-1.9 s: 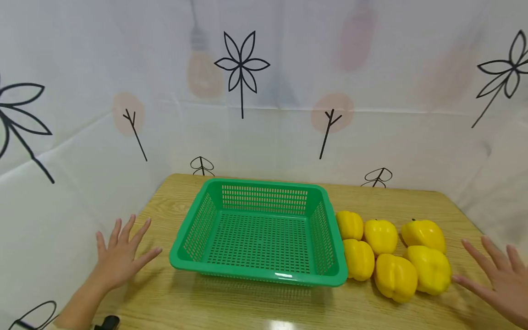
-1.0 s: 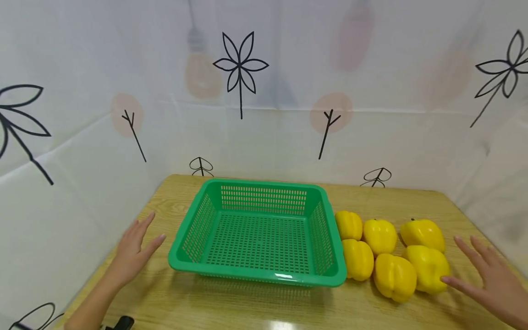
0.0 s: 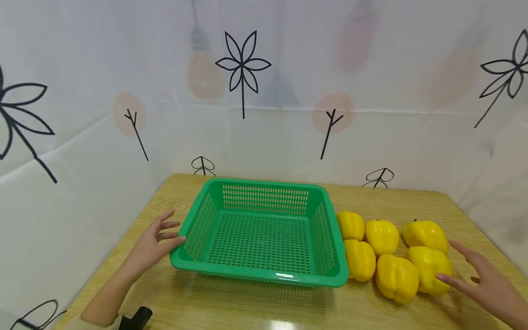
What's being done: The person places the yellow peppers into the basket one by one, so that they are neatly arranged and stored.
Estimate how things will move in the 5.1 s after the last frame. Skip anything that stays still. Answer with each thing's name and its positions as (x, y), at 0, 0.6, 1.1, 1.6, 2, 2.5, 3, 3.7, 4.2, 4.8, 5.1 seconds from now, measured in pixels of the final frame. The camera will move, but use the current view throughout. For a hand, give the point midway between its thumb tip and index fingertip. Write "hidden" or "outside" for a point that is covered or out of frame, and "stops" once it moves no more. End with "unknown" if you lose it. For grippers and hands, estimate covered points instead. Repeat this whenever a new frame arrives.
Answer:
yellow bell pepper: (431, 270) (431, 270) (431, 270) (430, 270) (430, 269) (431, 268) (437, 263) (437, 251) (431, 247) (418, 241) (410, 236)
right hand: (455, 254) (449, 259) (446, 262) (442, 263) (440, 266) (441, 265) (449, 259) (450, 247) (442, 245) (430, 240) (422, 235)

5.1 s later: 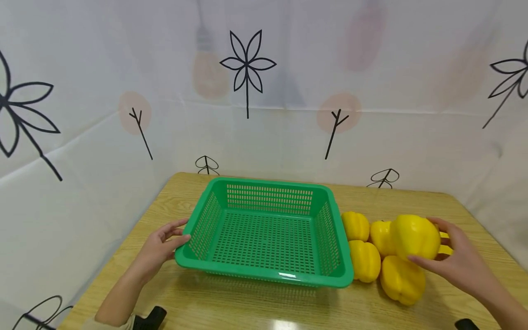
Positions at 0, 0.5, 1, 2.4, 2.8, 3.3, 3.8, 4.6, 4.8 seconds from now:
yellow bell pepper: (415, 237) (402, 232) (389, 225) (348, 199) (335, 197) (319, 192) (298, 187) (270, 187) (264, 189)
right hand: (428, 236) (415, 231) (402, 223) (360, 197) (347, 194) (330, 189) (307, 186) (277, 184) (272, 187)

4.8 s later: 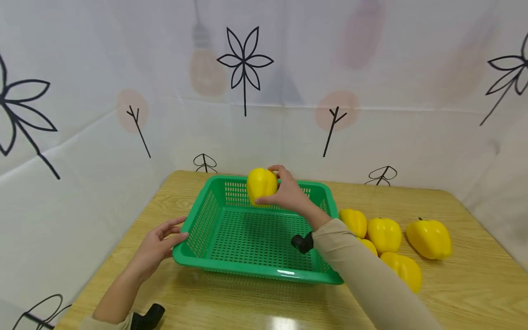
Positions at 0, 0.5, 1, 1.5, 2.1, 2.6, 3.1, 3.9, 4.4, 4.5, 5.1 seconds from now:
yellow bell pepper: (262, 187) (248, 202) (247, 215) (239, 214) (227, 211) stops
right hand: (269, 185) (255, 200) (254, 213) (249, 211) (242, 208) (243, 203) (242, 200) (271, 194) (291, 193) (296, 193) (334, 190)

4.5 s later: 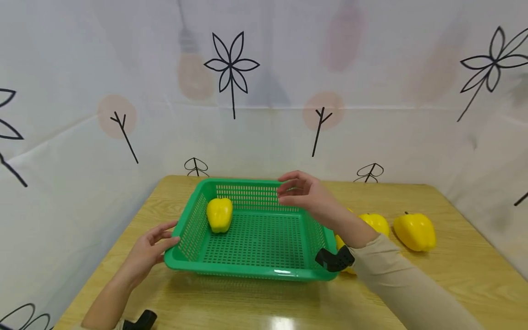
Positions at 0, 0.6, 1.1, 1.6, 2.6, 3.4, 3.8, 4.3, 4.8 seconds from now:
right hand: (286, 193) (322, 188) (348, 193) (368, 199) (398, 205) (409, 215) (415, 219) (422, 224) (421, 226)

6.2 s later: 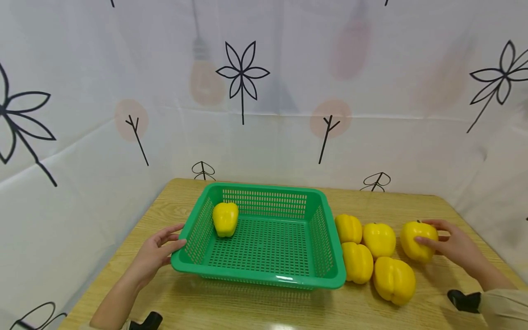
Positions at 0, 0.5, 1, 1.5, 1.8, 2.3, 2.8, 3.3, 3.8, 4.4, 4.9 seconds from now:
yellow bell pepper: (419, 241) (414, 228) (405, 221) (388, 216) (373, 213) (355, 210) (342, 204) (328, 202) (313, 197) (290, 197) (276, 200)
right hand: (429, 231) (426, 219) (419, 211) (401, 206) (387, 202) (367, 199) (355, 195) (339, 191) (323, 187) (301, 187) (286, 192)

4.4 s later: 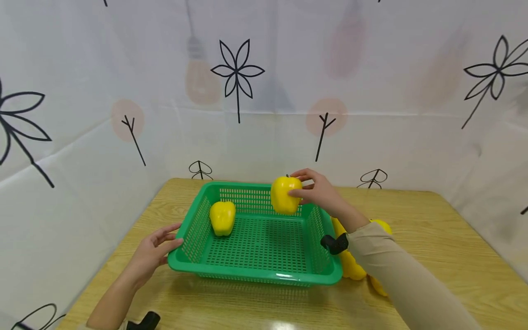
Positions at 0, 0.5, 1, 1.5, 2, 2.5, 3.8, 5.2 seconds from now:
yellow bell pepper: (286, 195) (272, 199) (259, 209) (253, 219) (246, 219) stops
right hand: (297, 185) (282, 190) (267, 200) (263, 213) (258, 214) (264, 204) (293, 189) (350, 190)

